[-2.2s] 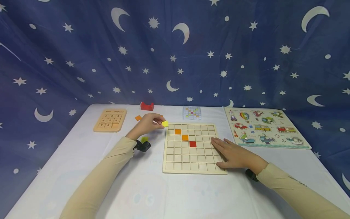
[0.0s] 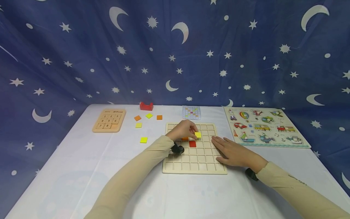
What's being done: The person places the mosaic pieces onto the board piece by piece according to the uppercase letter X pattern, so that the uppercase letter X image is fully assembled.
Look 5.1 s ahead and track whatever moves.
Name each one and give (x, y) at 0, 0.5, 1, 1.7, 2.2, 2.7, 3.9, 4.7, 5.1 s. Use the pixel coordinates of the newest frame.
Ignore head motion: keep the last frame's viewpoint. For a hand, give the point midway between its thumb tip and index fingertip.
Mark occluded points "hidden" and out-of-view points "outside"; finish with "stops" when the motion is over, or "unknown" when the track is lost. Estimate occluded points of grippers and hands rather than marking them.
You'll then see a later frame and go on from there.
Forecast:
left hand: (196, 137) (198, 139) (197, 138) (195, 138) (184, 133) (164, 128) (144, 140) (144, 138) (143, 138)

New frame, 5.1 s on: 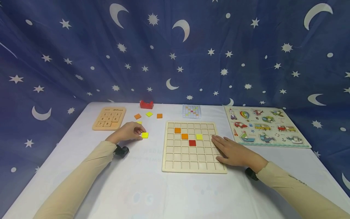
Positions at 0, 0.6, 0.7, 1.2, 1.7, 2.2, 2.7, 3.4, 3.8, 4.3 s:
yellow square mosaic tile: (145, 135) (145, 136) (145, 135) (145, 136) (145, 135) (152, 131) (168, 125) (187, 123) (195, 125) (202, 128)
left hand: (143, 136) (143, 136) (143, 137) (143, 137) (144, 136) (151, 133) (166, 127) (185, 125) (193, 127) (200, 130)

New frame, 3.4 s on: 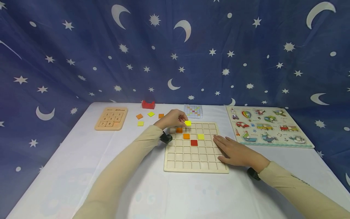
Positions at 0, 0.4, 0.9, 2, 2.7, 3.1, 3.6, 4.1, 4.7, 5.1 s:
yellow square mosaic tile: (188, 123) (197, 125) (203, 128) (207, 131) stops
left hand: (186, 125) (195, 127) (202, 130) (205, 131) (203, 133) (201, 135) (200, 135) (196, 132) (178, 128) (161, 123)

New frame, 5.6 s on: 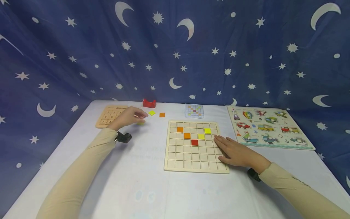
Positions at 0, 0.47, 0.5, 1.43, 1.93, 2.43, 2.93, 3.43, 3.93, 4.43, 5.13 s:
yellow square mosaic tile: (142, 123) (142, 122) (142, 122) (144, 122) (146, 125) (147, 126) (147, 126) (147, 126) (148, 124) (155, 125) (167, 131)
left hand: (146, 119) (142, 122) (142, 122) (145, 123) (147, 125) (148, 126) (147, 126) (146, 126) (148, 126) (154, 126) (167, 132)

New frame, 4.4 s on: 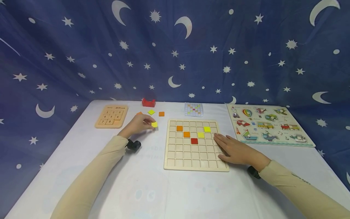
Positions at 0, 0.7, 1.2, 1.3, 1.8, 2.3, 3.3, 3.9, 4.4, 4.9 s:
yellow square mosaic tile: (154, 124) (167, 130) (174, 137) (176, 138) (180, 143) (185, 146) stops
left hand: (154, 126) (166, 132) (174, 139) (175, 140) (180, 144) (184, 147) (184, 148) (184, 147) (175, 135) (156, 121)

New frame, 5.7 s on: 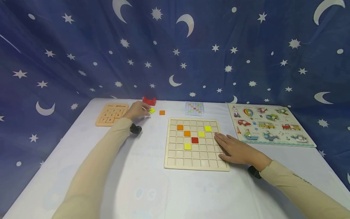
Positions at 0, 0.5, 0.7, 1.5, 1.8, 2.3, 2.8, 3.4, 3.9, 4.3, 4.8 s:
yellow square mosaic tile: (152, 111) (152, 110) (152, 111) (153, 114) (153, 115) (153, 117) (154, 118) (154, 119) (154, 119) (154, 118) (157, 119)
left hand: (150, 112) (152, 111) (152, 111) (152, 114) (153, 116) (152, 118) (153, 119) (153, 120) (153, 120) (153, 120) (156, 120)

